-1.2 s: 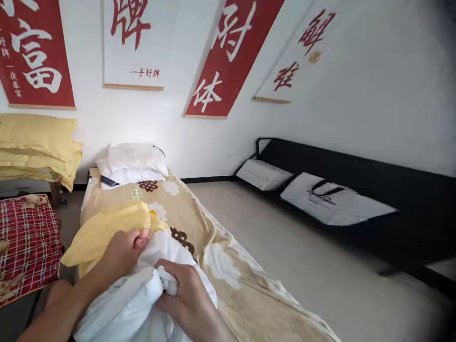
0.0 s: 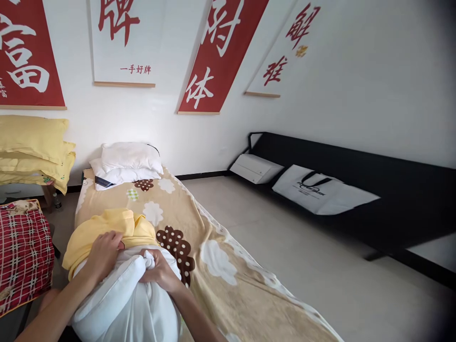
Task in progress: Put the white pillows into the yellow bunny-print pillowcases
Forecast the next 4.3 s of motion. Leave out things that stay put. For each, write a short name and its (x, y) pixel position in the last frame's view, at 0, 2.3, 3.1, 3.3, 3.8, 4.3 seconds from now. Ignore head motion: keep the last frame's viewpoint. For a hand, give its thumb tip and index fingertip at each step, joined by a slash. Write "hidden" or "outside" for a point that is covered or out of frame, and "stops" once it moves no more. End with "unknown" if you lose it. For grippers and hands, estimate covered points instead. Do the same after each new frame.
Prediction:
white pillow: (128, 294) (132, 272) (131, 253) (128, 258) (121, 268) (119, 277)
yellow bunny-print pillowcase: (107, 233) (109, 229) (110, 218) (107, 217) (105, 223) (106, 227)
left hand: (114, 245)/(120, 245) (90, 268)/(88, 268) (91, 241)/(97, 244) (77, 240)/(82, 242) (120, 248)/(134, 234) (111, 246)/(119, 241)
right hand: (135, 280)/(143, 269) (127, 232)/(126, 231) unknown

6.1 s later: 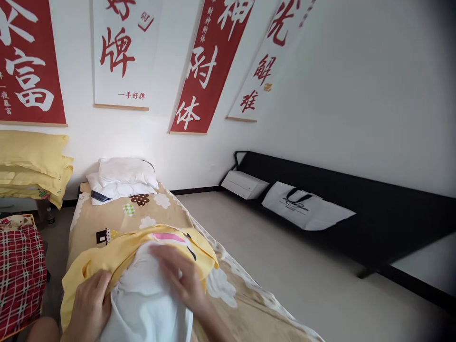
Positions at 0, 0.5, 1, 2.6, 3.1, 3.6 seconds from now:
white pillow: (148, 296) (135, 308) (126, 291) (115, 272) (113, 254) (114, 284)
yellow bunny-print pillowcase: (139, 250) (179, 274) (150, 248) (143, 270) (161, 279) (149, 312)
left hand: (101, 287)/(111, 283) (108, 250)/(118, 257) (91, 247)/(96, 243) (86, 281)/(77, 292) (63, 237)/(59, 242) (76, 276)/(79, 274)
right hand: (157, 265)/(142, 257) (130, 314)/(131, 279) (149, 265)/(147, 258) unknown

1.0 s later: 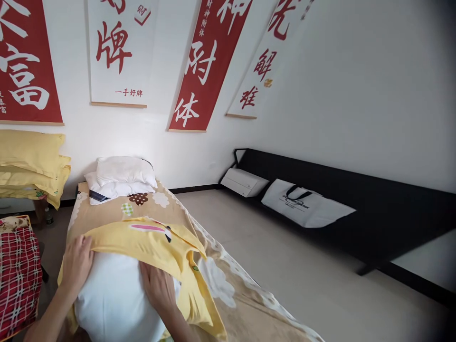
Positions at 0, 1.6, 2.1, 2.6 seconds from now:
white pillow: (121, 293) (112, 272) (108, 255) (110, 285)
yellow bunny-print pillowcase: (146, 249) (140, 270) (157, 280) (146, 313)
left hand: (85, 249)/(91, 243) (82, 282)/(74, 292) (57, 238)/(53, 244) (72, 277)/(75, 275)

